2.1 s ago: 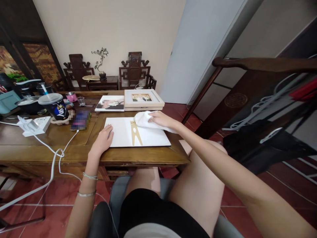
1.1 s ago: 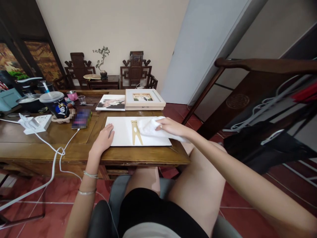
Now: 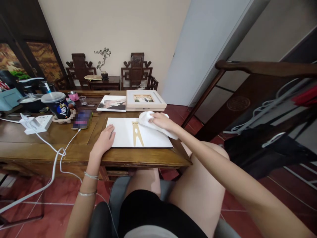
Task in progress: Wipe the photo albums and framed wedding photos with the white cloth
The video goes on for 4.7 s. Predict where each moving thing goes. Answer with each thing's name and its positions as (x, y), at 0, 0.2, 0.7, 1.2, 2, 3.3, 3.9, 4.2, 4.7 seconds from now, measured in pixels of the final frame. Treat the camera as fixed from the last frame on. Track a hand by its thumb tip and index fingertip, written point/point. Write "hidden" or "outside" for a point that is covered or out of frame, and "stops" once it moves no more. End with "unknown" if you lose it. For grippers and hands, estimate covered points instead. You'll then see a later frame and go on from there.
white cloth: (149, 120) (135, 116) (150, 117) (138, 116) (130, 133) (121, 117) (130, 117) (125, 128) (140, 120)
left hand: (115, 132)/(117, 128) (115, 132)/(117, 128) (115, 132)/(117, 128) (115, 132)/(118, 128) (115, 132)/(117, 128) (114, 132)/(117, 127) (114, 130)/(117, 126) (111, 124)/(111, 118) (116, 132)/(117, 128)
right hand: (151, 121)/(150, 124) (136, 116)/(135, 118) (153, 118)/(153, 120) (139, 117)/(138, 119) (130, 139)/(129, 143) (119, 118)/(118, 121) (130, 118)/(129, 121) (123, 140)/(122, 144) (142, 124)/(141, 128)

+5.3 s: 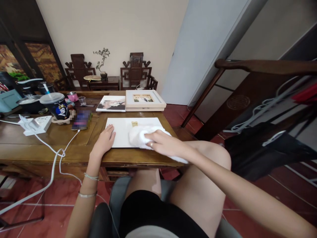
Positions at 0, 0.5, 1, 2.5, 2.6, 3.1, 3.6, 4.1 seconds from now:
white cloth: (144, 136) (136, 115) (156, 129) hidden (146, 119) (157, 133) (147, 122) (141, 132)
right hand: (149, 143)/(150, 148) (137, 114)/(136, 117) (163, 134)/(169, 136) unknown

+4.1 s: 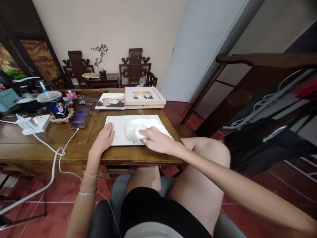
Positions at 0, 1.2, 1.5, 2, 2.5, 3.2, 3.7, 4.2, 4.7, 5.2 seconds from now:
white cloth: (140, 130) (134, 136) (129, 117) (128, 137) (130, 118) (134, 118) (137, 113) (113, 115) (134, 114) (119, 115)
left hand: (114, 131)/(115, 125) (114, 131)/(116, 126) (114, 131)/(115, 125) (112, 131)/(115, 126) (111, 125)/(114, 121) (114, 130)/(117, 126) stops
right hand: (144, 139)/(144, 143) (136, 148)/(134, 151) (127, 123)/(126, 126) (130, 148)/(128, 149) (120, 125)/(119, 126) (137, 120)/(136, 123) (138, 114)/(137, 117) (113, 115)/(112, 119) (135, 117)/(133, 120) (115, 119)/(113, 120)

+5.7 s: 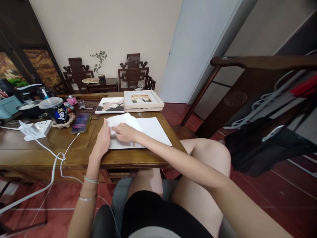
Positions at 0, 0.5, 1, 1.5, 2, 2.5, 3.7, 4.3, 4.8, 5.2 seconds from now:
white cloth: (122, 124) (130, 124) (129, 137) (132, 119) (137, 142) (140, 117) (147, 123) (151, 124) (156, 128) (160, 138)
left hand: (109, 126)/(108, 119) (114, 132)/(117, 131) stops
right hand: (117, 134)/(116, 136) (131, 128)/(130, 131) (131, 147)/(130, 150) (130, 121)/(128, 124) (144, 150)/(143, 156) (142, 119)/(139, 122) (152, 127)/(155, 128) (158, 126)/(158, 128) (162, 132)/(166, 134) (170, 143)/(172, 147)

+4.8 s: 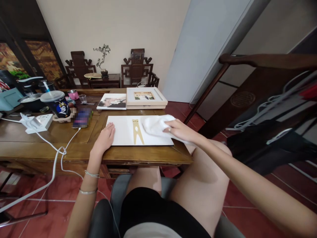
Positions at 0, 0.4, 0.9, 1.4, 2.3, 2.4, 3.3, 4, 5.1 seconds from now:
white cloth: (158, 126) (161, 136) (149, 115) (160, 140) (156, 135) (158, 140) (133, 114) (137, 113) (135, 117)
right hand: (164, 130)/(169, 132) (172, 141)/(174, 145) (154, 117)/(156, 118) (171, 148)/(176, 151) (162, 141)/(168, 144) (166, 146)/(172, 150) (134, 113)/(134, 115) (138, 113)/(137, 116) (135, 118)/(134, 122)

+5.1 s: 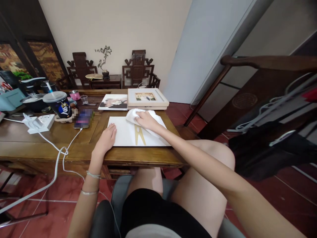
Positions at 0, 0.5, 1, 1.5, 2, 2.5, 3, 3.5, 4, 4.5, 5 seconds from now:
white cloth: (137, 118) (140, 140) (133, 117) (134, 137) (132, 115) (131, 134) (128, 122) (133, 124) (119, 115) (154, 122) (152, 123)
left hand: (116, 129)/(119, 127) (117, 130)/(119, 127) (116, 129)/(119, 127) (116, 130)/(119, 128) (116, 129)/(119, 128) (116, 130)/(119, 128) (113, 125)/(116, 121) (116, 130)/(118, 126) stops
right hand: (137, 119)/(136, 123) (145, 150)/(145, 155) (131, 118)/(130, 121) (135, 147)/(135, 151) (126, 119)/(126, 120) (131, 145)/(130, 146) (123, 131)/(121, 133) (135, 128)/(134, 132) (118, 116)/(117, 118) (160, 125)/(163, 128) (158, 124)/(159, 126)

